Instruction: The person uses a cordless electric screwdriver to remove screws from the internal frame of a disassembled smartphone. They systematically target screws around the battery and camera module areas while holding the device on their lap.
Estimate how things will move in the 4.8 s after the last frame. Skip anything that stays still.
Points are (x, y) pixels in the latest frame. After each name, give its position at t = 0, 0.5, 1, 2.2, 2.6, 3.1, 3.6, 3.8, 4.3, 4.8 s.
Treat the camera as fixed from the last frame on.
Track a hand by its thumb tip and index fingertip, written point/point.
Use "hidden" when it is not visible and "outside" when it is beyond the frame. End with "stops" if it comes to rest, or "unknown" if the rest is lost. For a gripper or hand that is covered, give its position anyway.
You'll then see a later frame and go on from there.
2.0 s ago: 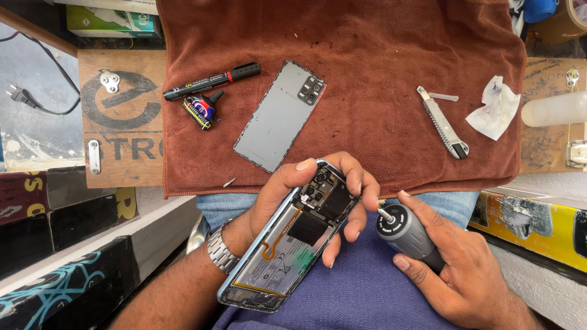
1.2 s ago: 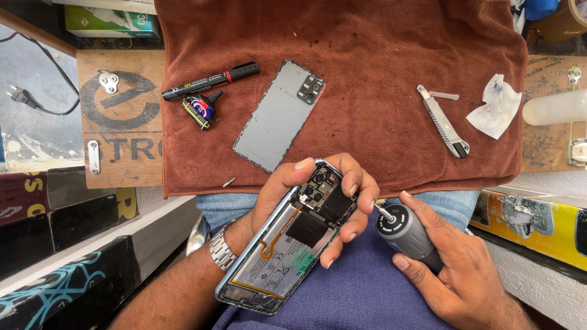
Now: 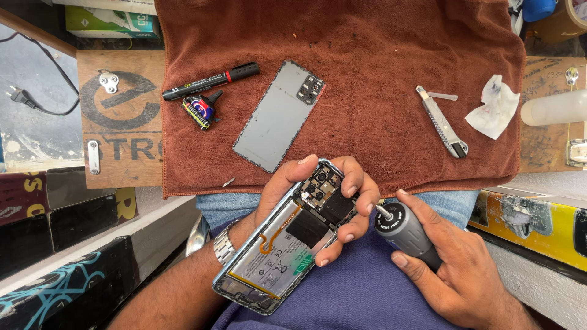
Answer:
opened smartphone with exposed battery: (285, 237) (284, 239) (291, 238) (291, 254) (297, 254) (291, 248) (288, 247) (286, 244) stops
gray cordless electric screwdriver: (408, 235) (407, 235) (407, 234) (416, 238) (420, 241) (437, 242) (415, 245) stops
left hand: (308, 151)/(339, 197) (312, 153)/(339, 201) (314, 150)/(347, 200) (334, 159)/(343, 167) (334, 166)/(337, 167) (298, 138)/(344, 153) (316, 148)/(344, 185) (314, 147)/(344, 172) (320, 149)/(339, 183) (319, 148)/(339, 180)
right hand: (399, 258)/(407, 194) (397, 259)/(406, 194) (398, 256)/(407, 193) (399, 269)/(403, 199) (407, 272)/(397, 206) (433, 268)/(434, 208) (408, 271)/(414, 204) (406, 271)/(416, 207) (404, 268)/(411, 204) (404, 268)/(411, 205)

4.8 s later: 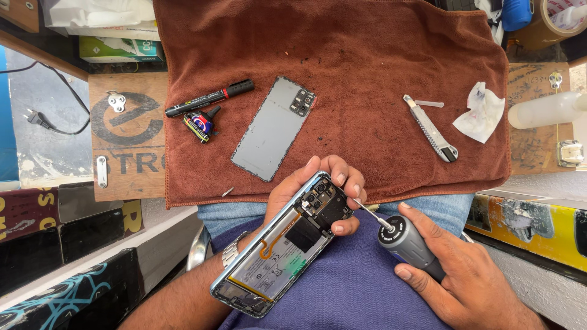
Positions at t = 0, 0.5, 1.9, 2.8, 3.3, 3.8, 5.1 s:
gray cordless electric screwdriver: (411, 247) (411, 244) (415, 246) (425, 235) (418, 237) stops
left hand: (312, 156)/(331, 186) (315, 156)/(333, 186) (325, 163)/(338, 201) (339, 171)/(334, 209) stops
right hand: (402, 271)/(406, 209) (404, 269)/(409, 208) (408, 269)/(407, 206) (416, 261)/(406, 192) (408, 260)/(399, 192) stops

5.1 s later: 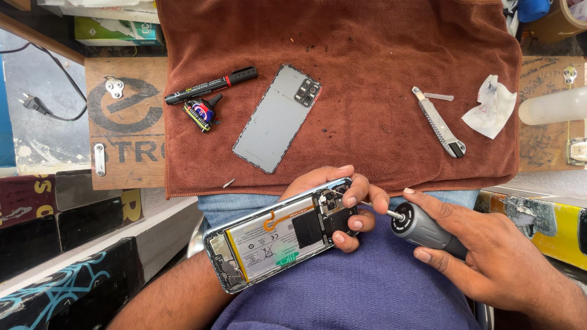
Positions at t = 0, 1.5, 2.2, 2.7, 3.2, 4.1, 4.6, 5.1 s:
opened smartphone with exposed battery: (280, 237) (284, 231) (332, 197) (340, 194) (339, 197) (319, 173) (283, 143) (281, 130)
gray cordless electric screwdriver: (426, 230) (424, 234) (409, 273) (401, 268) (401, 266) (401, 271) (403, 273) (401, 266)
left hand: (347, 167)/(341, 204) (318, 136)/(325, 179) (321, 161)/(360, 166) (327, 157)/(362, 171) (331, 160)/(360, 171) (304, 146)/(340, 140) (251, 140)/(266, 97) (230, 121)/(287, 90)
right hand: (413, 256)/(408, 188) (424, 263)/(409, 196) (405, 299)/(396, 231) (400, 292)/(391, 228) (400, 291)/(391, 225) (402, 298)/(393, 231) (393, 293)/(389, 226) (397, 291)/(396, 227)

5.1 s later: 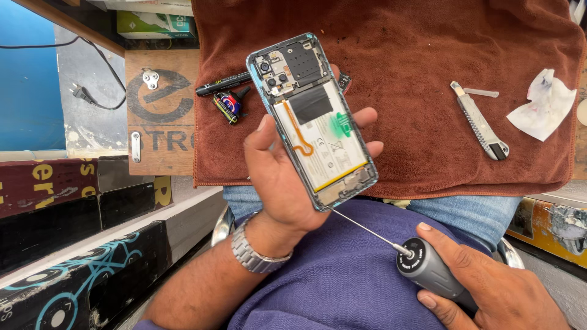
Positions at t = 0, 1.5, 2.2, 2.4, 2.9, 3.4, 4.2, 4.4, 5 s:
opened smartphone with exposed battery: (314, 124) (392, 195) (385, 186) (383, 181) (316, 140) (291, 140) (316, 126) stops
left hand: (264, 113)/(322, 82) (372, 155)/(422, 178) (363, 149)/(414, 167) (360, 146)/(409, 162) (291, 146)/(334, 117) (273, 178)/(298, 101) (251, 141)/(328, 104) (251, 143)/(323, 103) (256, 145)/(326, 98)
right hand: (426, 297)/(429, 231) (429, 297)/(427, 228) (428, 296)/(426, 227) (432, 297)/(433, 231) (426, 294)/(428, 231) (426, 302)/(425, 236) (419, 291)/(417, 226) (418, 291)/(415, 224) (425, 290)/(425, 225)

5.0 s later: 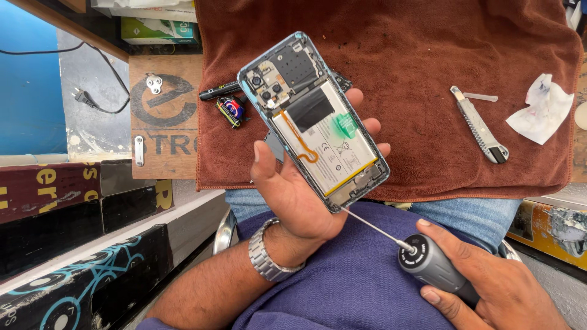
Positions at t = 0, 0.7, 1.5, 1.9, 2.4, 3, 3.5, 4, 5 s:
opened smartphone with exposed battery: (315, 124) (406, 209) (331, 182) (332, 190) (336, 191) (338, 190) (337, 186) (316, 205) (299, 216)
gray cordless electric screwdriver: (434, 267) (484, 175) (437, 243) (434, 231) (432, 232) (430, 231) (425, 227) (435, 230) (458, 247)
left hand: (257, 142)/(326, 96) (378, 177)/(418, 195) (229, 136)/(357, 129) (267, 156)/(369, 158) (274, 160)/(377, 156) (279, 161)/(381, 154) (276, 147)/(371, 145) (250, 136)/(382, 133) (294, 136)/(388, 172)
right hand: (425, 289)/(424, 223) (490, 176)/(474, 129) (428, 267)/(439, 200) (423, 256)/(438, 188) (421, 254)/(433, 190) (421, 251)/(429, 191) (417, 251)/(429, 189) (426, 253)/(436, 191) (446, 265)/(457, 204)

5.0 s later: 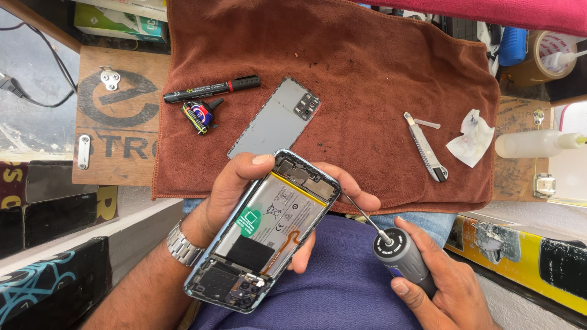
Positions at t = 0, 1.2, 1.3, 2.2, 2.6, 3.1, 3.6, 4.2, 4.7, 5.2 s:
opened smartphone with exposed battery: (263, 231) (253, 226) (253, 227) (258, 223) (258, 219) (231, 161) (341, 169) (350, 152) stops
gray cordless electric screwdriver: (404, 260) (400, 260) (400, 259) (400, 258) (398, 258) (415, 249) (416, 218) (383, 208) (341, 219) (328, 232)
left hand: (263, 148)/(351, 190) (275, 136)/(348, 190) (278, 136)/(347, 193) (280, 137)/(349, 192) (279, 132)/(343, 181) (224, 78)/(301, 93) (374, 144)/(374, 114) (366, 138)/(370, 158) (356, 141)/(362, 163) (349, 155)/(351, 186)
right hand: (393, 278)/(403, 220) (389, 278)/(401, 221) (389, 278)/(400, 220) (391, 278)/(401, 220) (390, 278)/(400, 219) (407, 265)/(418, 214) (395, 242)/(435, 185) (486, 262)/(476, 268) (470, 287)/(462, 298) (438, 273)/(430, 282)

